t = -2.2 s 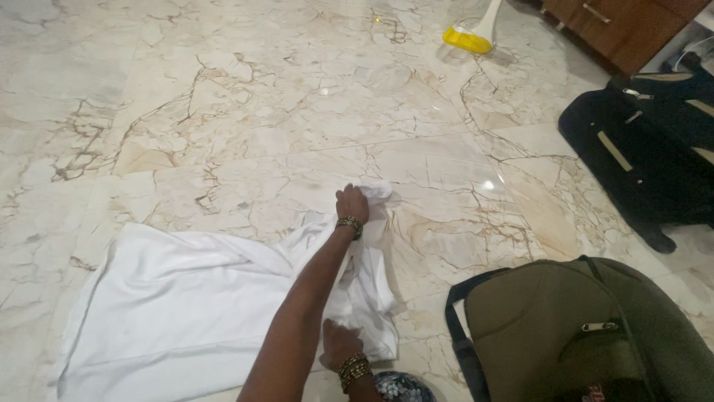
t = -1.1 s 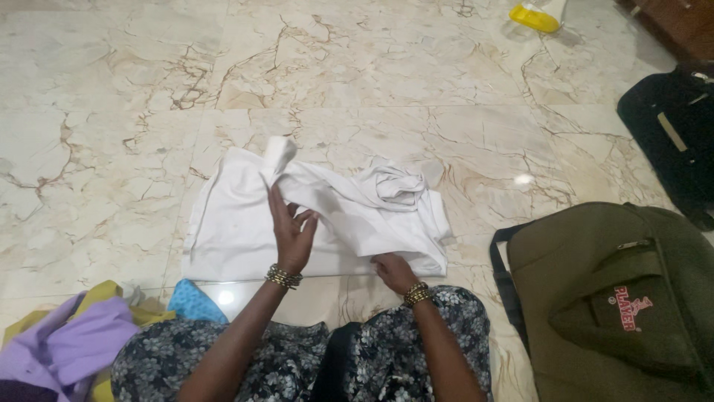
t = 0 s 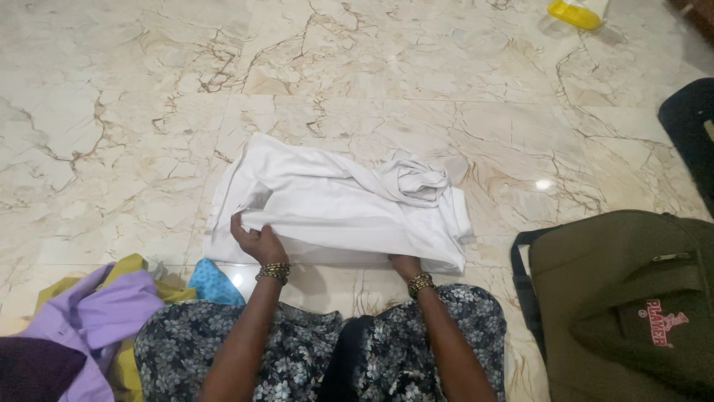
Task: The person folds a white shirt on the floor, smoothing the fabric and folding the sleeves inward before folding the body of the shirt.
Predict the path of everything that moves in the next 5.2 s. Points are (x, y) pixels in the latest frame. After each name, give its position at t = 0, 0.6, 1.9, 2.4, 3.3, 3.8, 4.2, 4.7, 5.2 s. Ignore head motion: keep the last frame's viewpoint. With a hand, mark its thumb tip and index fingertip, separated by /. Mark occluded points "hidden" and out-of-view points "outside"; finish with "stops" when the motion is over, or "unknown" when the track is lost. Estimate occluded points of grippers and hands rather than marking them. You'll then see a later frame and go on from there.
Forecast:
left hand: (267, 227)/(236, 214) (252, 236)/(232, 251) (222, 232)/(205, 235) (222, 234)/(208, 234) (237, 237)/(210, 237) (321, 247)/(311, 222) (326, 256)/(315, 224) (327, 257)/(315, 226) (333, 251)/(319, 222)
right hand: (386, 251)/(387, 241) (397, 239)/(392, 231) (392, 241)/(388, 236) (394, 242)/(389, 239) (414, 233)/(410, 234) (434, 238)/(428, 235) (437, 239)/(438, 239) (453, 255)/(459, 250) (464, 238)/(465, 236)

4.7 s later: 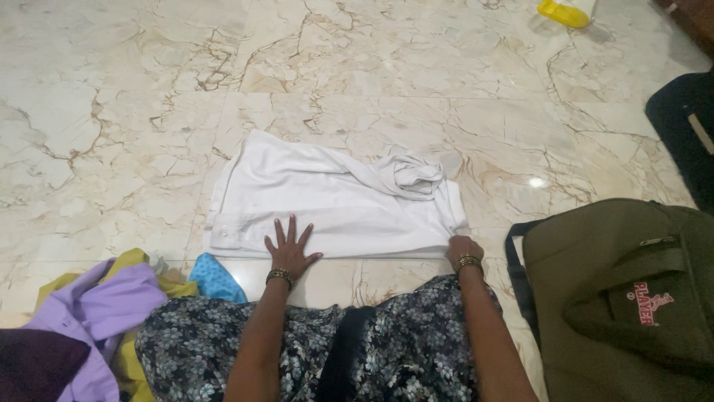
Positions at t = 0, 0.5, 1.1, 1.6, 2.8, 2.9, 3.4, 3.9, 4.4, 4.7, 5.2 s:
white long-sleeved shirt: (335, 201) (336, 202) (333, 200) (337, 201) (347, 206) stops
left hand: (323, 255)/(311, 224) (328, 248)/(315, 220) (346, 249)/(342, 224) (309, 252)/(296, 223) (292, 233)/(273, 215) (292, 235)/(275, 216) (274, 236)/(259, 217) (254, 234)/(234, 221) (272, 230)/(249, 216) (333, 268)/(323, 241) (291, 256)/(293, 251)
right hand: (448, 251)/(453, 246) (458, 234)/(459, 232) (357, 243)/(364, 220) (390, 240)/(397, 217) (350, 244)/(351, 218) (350, 247)/(351, 222) (370, 237)/(373, 215) (407, 222)/(420, 207) (391, 223)/(406, 205) (335, 266)/(335, 240) (339, 265)/(335, 243)

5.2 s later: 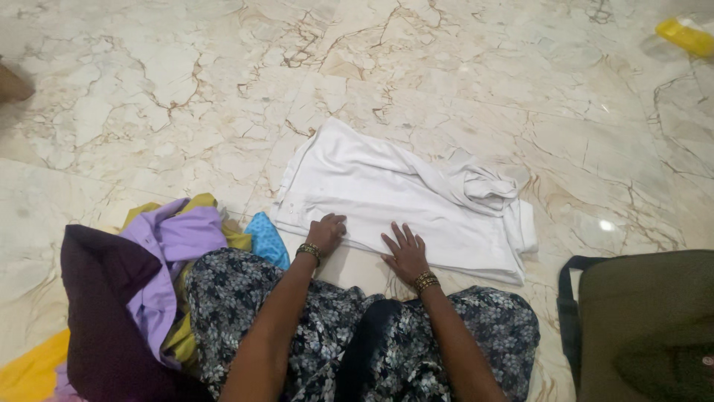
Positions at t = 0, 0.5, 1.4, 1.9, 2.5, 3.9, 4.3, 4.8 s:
white long-sleeved shirt: (402, 204) (397, 202) (398, 207) (397, 206) (398, 204) (392, 202) (389, 207) (388, 209)
left hand: (339, 238)/(341, 233) (339, 231)/(340, 232) (341, 229)/(340, 229) (331, 230)/(310, 213) (334, 233)/(308, 209) (376, 230)/(349, 205) (367, 234)/(346, 208) (357, 239)/(344, 211)
right hand: (383, 257)/(384, 235) (381, 256)/(382, 235) (358, 267)/(357, 243) (357, 265)/(356, 239) (366, 267)/(365, 245) (416, 246)/(443, 232) (458, 252)/(490, 251) (450, 262)/(483, 258)

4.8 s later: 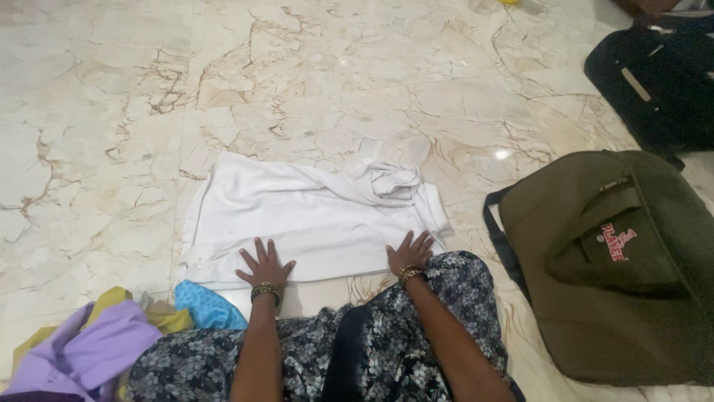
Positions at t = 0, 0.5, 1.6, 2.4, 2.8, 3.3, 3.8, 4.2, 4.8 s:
white long-sleeved shirt: (312, 221) (309, 225) (306, 213) (302, 207) (301, 211) (303, 214) (303, 214) (304, 212) (308, 208)
left hand: (294, 263)/(270, 241) (350, 259)/(346, 231) (258, 208)/(282, 205) (292, 209)/(291, 196) (294, 204)/(297, 193) (254, 205)/(262, 207) (179, 214)/(183, 203) (194, 173)/(207, 157) (301, 77)/(295, 70)
right hand: (387, 246)/(413, 229) (396, 197)/(397, 177) (356, 175)/(356, 167) (313, 201)/(310, 197) (319, 201)/(318, 199) (319, 199)/(315, 196) (377, 197)/(377, 183) (386, 175)/(390, 170) (381, 181)/(387, 168)

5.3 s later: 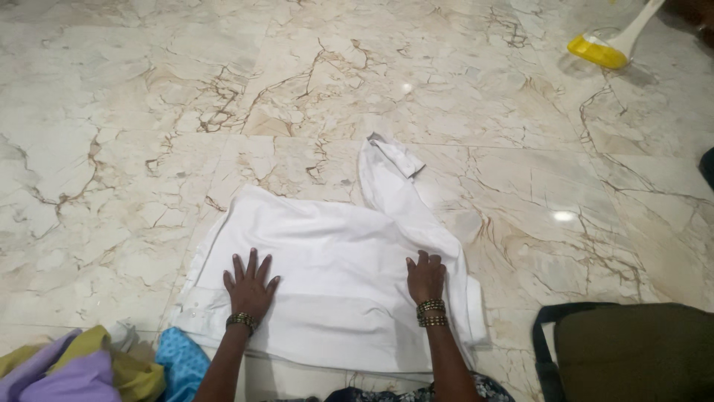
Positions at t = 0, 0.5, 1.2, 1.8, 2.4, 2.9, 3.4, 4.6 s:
white long-sleeved shirt: (335, 277) (330, 280) (347, 301) (344, 293) (348, 289) (347, 281) stops
left hand: (279, 277)/(270, 254) (280, 311)/(268, 286) (295, 305)/(284, 282) (274, 285)/(268, 261) (279, 261)/(264, 242) (232, 234)/(220, 217) (248, 202)/(231, 206) (240, 204)/(236, 191)
right hand: (407, 262)/(421, 253) (408, 300)/(434, 286) (422, 300)/(439, 289) (431, 257)/(437, 248) (419, 254)/(434, 235) stops

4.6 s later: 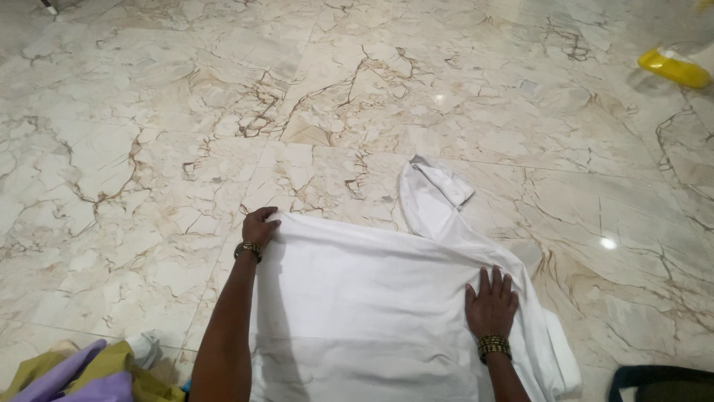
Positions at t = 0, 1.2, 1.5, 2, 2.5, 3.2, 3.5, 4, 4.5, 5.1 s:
white long-sleeved shirt: (390, 313) (390, 314) (387, 313) (387, 314) (385, 313) (381, 312) (385, 309) (393, 302) (395, 308) (408, 329)
left hand: (279, 220)/(275, 206) (275, 232)/(261, 228) (278, 218)/(271, 218) (281, 215)/(273, 207) (323, 233)/(319, 217) (295, 240)/(289, 220) (347, 226)/(339, 205) (445, 209)/(443, 208) (443, 167)/(447, 141) (459, 133)/(465, 101)
right hand: (468, 287)/(486, 268) (466, 285)/(484, 267) (467, 287)/(484, 269) (467, 288)/(484, 270) (467, 287)/(485, 269) (466, 286)/(483, 268) (464, 286)/(482, 268) (481, 285)/(492, 275) (485, 291)/(494, 283) (454, 289)/(450, 275)

